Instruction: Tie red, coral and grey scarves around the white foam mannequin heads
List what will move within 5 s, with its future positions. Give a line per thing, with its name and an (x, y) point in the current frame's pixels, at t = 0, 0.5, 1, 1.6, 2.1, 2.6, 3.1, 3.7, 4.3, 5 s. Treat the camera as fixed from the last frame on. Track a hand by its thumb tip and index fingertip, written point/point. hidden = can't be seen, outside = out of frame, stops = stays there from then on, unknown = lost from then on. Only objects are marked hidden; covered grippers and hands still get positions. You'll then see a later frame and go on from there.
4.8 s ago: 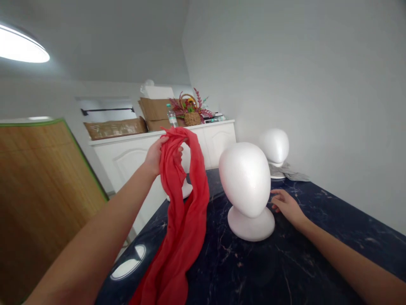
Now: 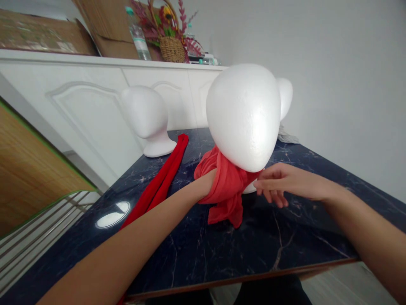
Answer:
coral scarf: (227, 183) (225, 183) (233, 179) (233, 182) (232, 181) (232, 181) (223, 191) (232, 203) (242, 203) (267, 183)
white foam mannequin head: (243, 123) (243, 123) (243, 123) (243, 123) (243, 123) (243, 123) (230, 129) (230, 128) (229, 130) (292, 89)
right hand: (248, 186)/(251, 195) (240, 191)/(233, 191) (262, 184)/(261, 184) (263, 176)/(262, 170) (262, 166)/(260, 164) (258, 164)/(252, 158) (251, 190)/(239, 152) (244, 188)/(236, 163) (246, 188)/(237, 162) (269, 168)/(266, 138)

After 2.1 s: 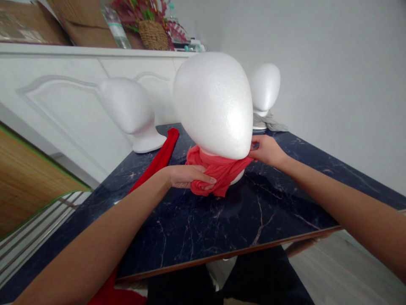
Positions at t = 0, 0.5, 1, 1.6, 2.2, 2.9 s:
coral scarf: (219, 170) (219, 170) (208, 181) (218, 191) (226, 190) (250, 170)
white foam mannequin head: (214, 112) (214, 112) (211, 118) (213, 118) (212, 119) (268, 73)
left hand: (220, 183)/(210, 188) (228, 186)/(218, 195) (202, 192)/(197, 203) (237, 213)/(232, 237) (252, 231)/(249, 260) (240, 156)/(227, 131)
right hand: (249, 154)/(247, 153) (245, 153)/(239, 147) (236, 178)/(225, 142) (231, 177)/(224, 153) (232, 177)/(225, 152) (253, 155)/(251, 127)

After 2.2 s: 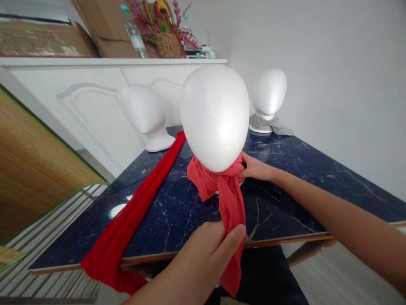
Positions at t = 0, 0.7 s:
coral scarf: (225, 188) (248, 170)
white foam mannequin head: (215, 123) (266, 83)
left hand: (244, 225)/(240, 251) (238, 157)/(228, 134)
right hand: (232, 177)/(227, 153) (252, 157)/(252, 130)

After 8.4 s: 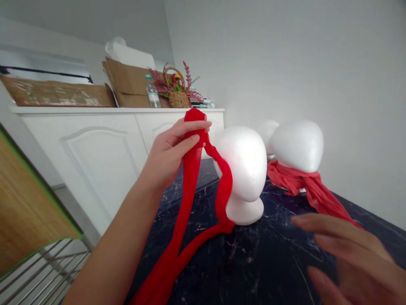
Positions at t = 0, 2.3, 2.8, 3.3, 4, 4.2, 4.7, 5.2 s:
red scarf: (190, 199) (289, 96) (289, 192) (286, 207) (298, 221) (297, 225) (269, 227) (259, 228)
left hand: (201, 140)/(207, 125) (180, 143)/(158, 116) (194, 171)/(194, 161) (181, 197)/(182, 191) (204, 233)/(215, 221) (227, 230)/(237, 212) (265, 225)/(253, 209) (251, 223)/(252, 212)

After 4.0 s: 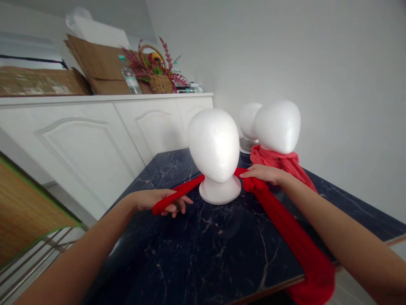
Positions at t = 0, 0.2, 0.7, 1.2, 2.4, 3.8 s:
red scarf: (266, 199) (263, 203) (239, 206) (229, 208) (216, 216) (211, 234)
left hand: (176, 214)/(192, 204) (195, 211)/(210, 194) (234, 204)/(228, 191) (223, 204)/(227, 194) (203, 224)/(197, 229) (188, 261)/(183, 274)
right hand: (239, 176)/(247, 181) (238, 177)/(243, 181) (226, 187)/(221, 187) (220, 196)/(239, 203) (240, 188)/(244, 189) (238, 184)/(241, 187)

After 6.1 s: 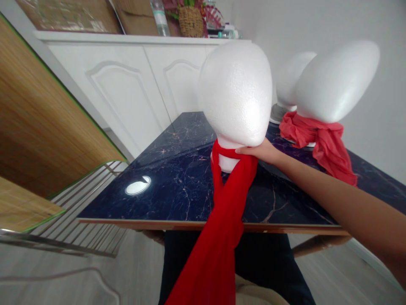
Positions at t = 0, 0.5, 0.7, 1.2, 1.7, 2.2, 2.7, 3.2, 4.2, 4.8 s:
red scarf: (230, 199) (230, 196) (229, 196) (238, 184) (233, 177) (231, 176) (230, 168) (232, 170) (231, 180) (248, 176)
right hand: (234, 152)/(235, 129) (235, 153)/(235, 129) (235, 153)/(235, 129) (235, 152)/(234, 129) (236, 152)/(236, 125) (238, 152)/(235, 131) (247, 172)/(257, 173) (258, 151)/(263, 145) (262, 136)/(259, 132) (258, 148)/(255, 141)

